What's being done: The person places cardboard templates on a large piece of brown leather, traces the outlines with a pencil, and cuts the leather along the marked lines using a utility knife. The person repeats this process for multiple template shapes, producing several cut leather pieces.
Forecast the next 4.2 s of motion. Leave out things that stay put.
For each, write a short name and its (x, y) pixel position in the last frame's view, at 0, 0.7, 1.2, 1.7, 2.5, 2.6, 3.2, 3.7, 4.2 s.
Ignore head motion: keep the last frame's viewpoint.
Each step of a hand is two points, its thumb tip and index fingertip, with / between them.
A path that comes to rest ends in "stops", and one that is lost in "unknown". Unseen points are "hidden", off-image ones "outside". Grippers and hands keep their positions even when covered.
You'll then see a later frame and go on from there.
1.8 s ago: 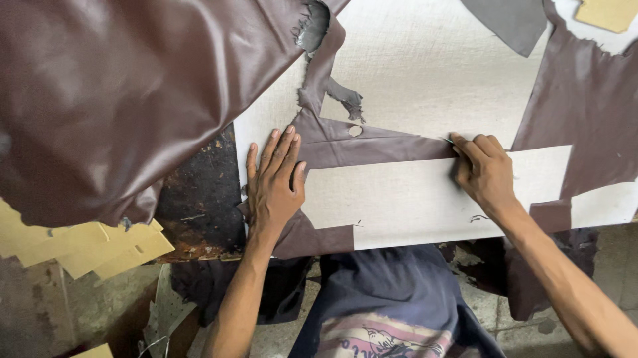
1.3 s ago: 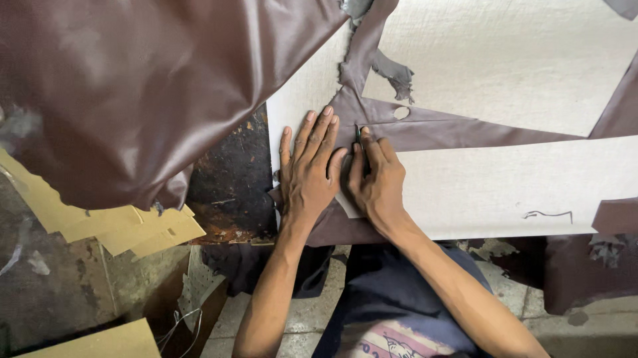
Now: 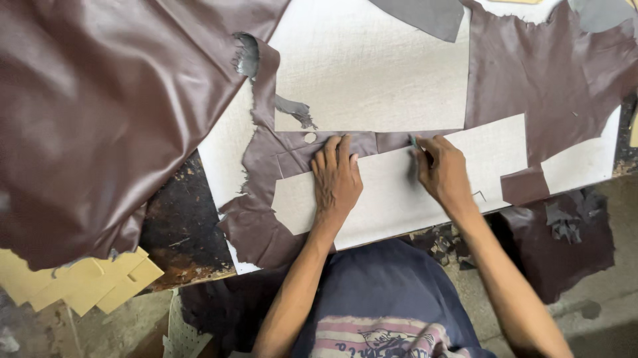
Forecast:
teal utility knife: (415, 144) (386, 146) hidden hidden outside outside (280, 159) (251, 178) (206, 143)
narrow brown leather strip: (384, 143) (333, 145) (412, 118) (526, 81) outside outside stops
long ragged leather offcut with hole: (262, 154) (262, 154) (262, 154) (262, 154) (262, 154) (262, 154) (229, 135) (196, 149) (203, 158)
left hand: (356, 156)/(347, 134) (349, 169)/(343, 150) unknown
right hand: (419, 158)/(422, 150) (360, 146)/(362, 136) unknown

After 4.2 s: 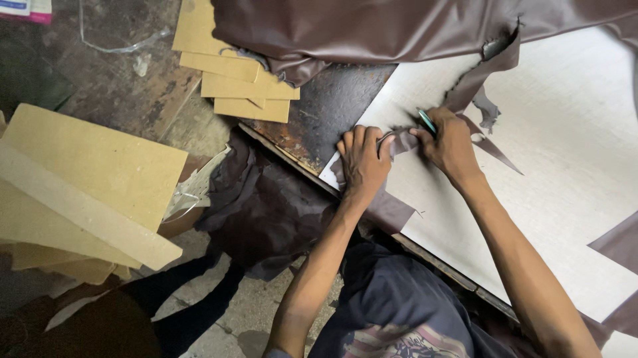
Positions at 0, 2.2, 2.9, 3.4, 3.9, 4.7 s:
teal utility knife: (427, 121) hidden (604, 302) (623, 313) outside outside
small brown leather piece: hidden (476, 294) (529, 268) (536, 267) (547, 275) (541, 269)
left hand: (392, 137)/(380, 135) (400, 272)/(407, 264) (536, 309)/(537, 261) (544, 292)/(539, 251) (591, 341)/(599, 302) (531, 284)/(541, 265)

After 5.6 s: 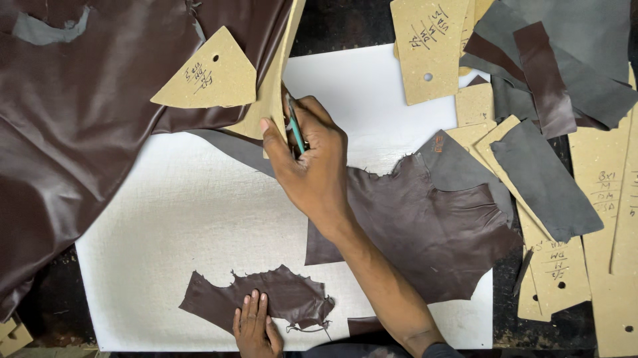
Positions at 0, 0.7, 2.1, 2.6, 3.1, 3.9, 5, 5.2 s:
teal utility knife: (295, 127) (503, 148) hidden (429, 137) (406, 172) (274, 348) (307, 312) (306, 307)
small cardboard template with curved end: (471, 139) (471, 139) hidden (363, 200) (340, 177) (195, 350) (224, 325) (226, 314)
leather panel with grey back and orange mark: (459, 167) (454, 149) hidden (393, 158) (348, 158) (323, 187) stops
large cardboard template with hole: (271, 89) (323, 102) stops
left hand: (266, 320)/(262, 297) (264, 309)/(260, 288) (274, 324)/(262, 293) (190, 326)/(167, 302) (263, 315)/(245, 281) outside/(203, 343) (208, 350)/(196, 327) (206, 343)/(197, 325)
right hand: (269, 123)/(271, 121) (465, 162)/(489, 136) unknown

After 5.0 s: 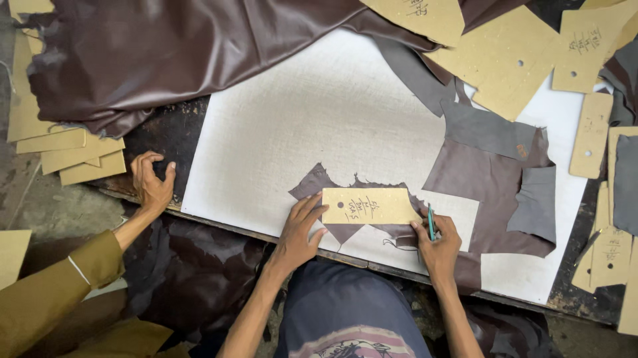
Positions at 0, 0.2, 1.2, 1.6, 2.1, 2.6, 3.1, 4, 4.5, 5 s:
teal utility knife: (432, 225) (434, 220) (413, 197) (433, 224) (392, 196) (414, 195) (437, 193) (444, 221) (396, 256) (408, 247)
left hand: (327, 227)/(328, 202) (323, 221)/(324, 202) (373, 251)/(373, 213) (368, 251)/(365, 211) (379, 257)/(378, 214) (383, 251)/(375, 211) (395, 240)/(404, 196) (387, 228)/(404, 193) (350, 199)/(383, 196) (358, 199)/(378, 195)
right hand: (416, 218)/(425, 207) (418, 221)/(422, 212) (408, 201)/(412, 190) (416, 220)/(422, 209) (403, 209)/(398, 191) (348, 199)/(334, 178) (440, 201)/(441, 189) (456, 235)/(448, 217) (390, 253)/(387, 233) (311, 214)/(311, 200)

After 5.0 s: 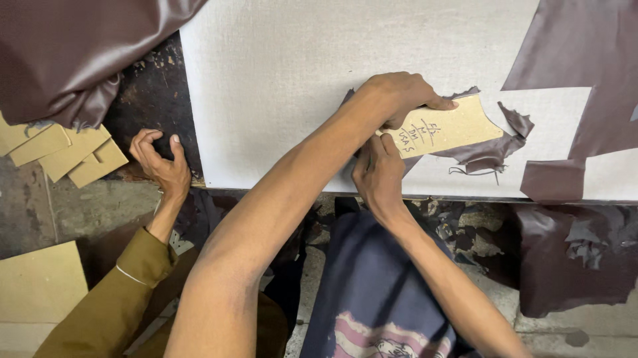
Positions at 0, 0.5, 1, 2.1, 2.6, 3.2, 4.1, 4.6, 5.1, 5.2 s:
teal utility knife: (492, 165) (506, 152) (520, 138) hidden (489, 230) (498, 244) (518, 239) (531, 171) (546, 90) (531, 103)
small brown leather piece: (454, 147) (454, 147) (454, 147) (454, 147) (454, 147) (454, 147) (454, 147) (444, 122) (434, 98) (427, 103)
small cardboard template with curved end: (439, 127) (432, 132) (438, 123) (459, 124) (445, 119) (420, 104) (436, 111) (258, 236) outside outside
left hand: (419, 117)/(442, 106) (435, 116)/(445, 112) (441, 109)/(450, 106) (416, 113)/(471, 93) (427, 149)/(438, 108) (399, 143)/(429, 83) (421, 144)/(411, 124) (257, 255)/(245, 248) (36, 342)/outside (50, 302)/(13, 318)
right hand: (365, 149)/(363, 132) (399, 190)/(380, 162) (466, 159)/(441, 139) (506, 204)/(500, 192) (499, 246)/(491, 227) (504, 259)/(495, 242) (527, 249)/(515, 232) unknown

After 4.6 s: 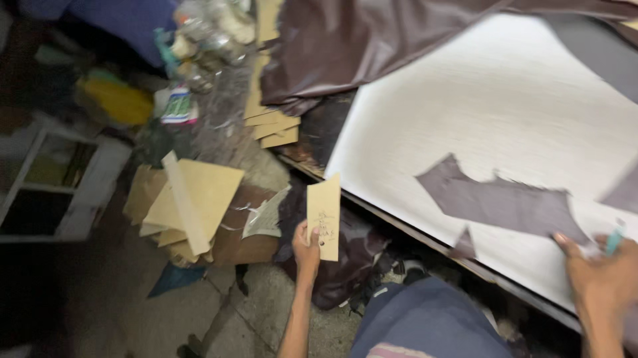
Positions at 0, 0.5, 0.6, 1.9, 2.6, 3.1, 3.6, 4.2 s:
teal utility knife: (553, 289) (585, 227) (569, 232) outside (607, 262) outside outside outside
small brown leather piece: (474, 201) (485, 193) (479, 195) (539, 212) (533, 240) outside outside outside
small cardboard template with curved end: (323, 219) (175, 194) (175, 183) hidden hidden hidden hidden hidden
leather panel with grey back and orange mark: outside outside outside (585, 185) (538, 247) outside hidden hidden
wide notched brown leather piece: (625, 191) (625, 191) (625, 191) (625, 191) (625, 191) (625, 191) (625, 191) outside
left hand: (315, 229)/(311, 221) (193, 201)/(166, 204) (216, 184)/(202, 179) (468, 197)/(472, 184) (478, 191)/(483, 183) (457, 205)/(467, 196) unknown

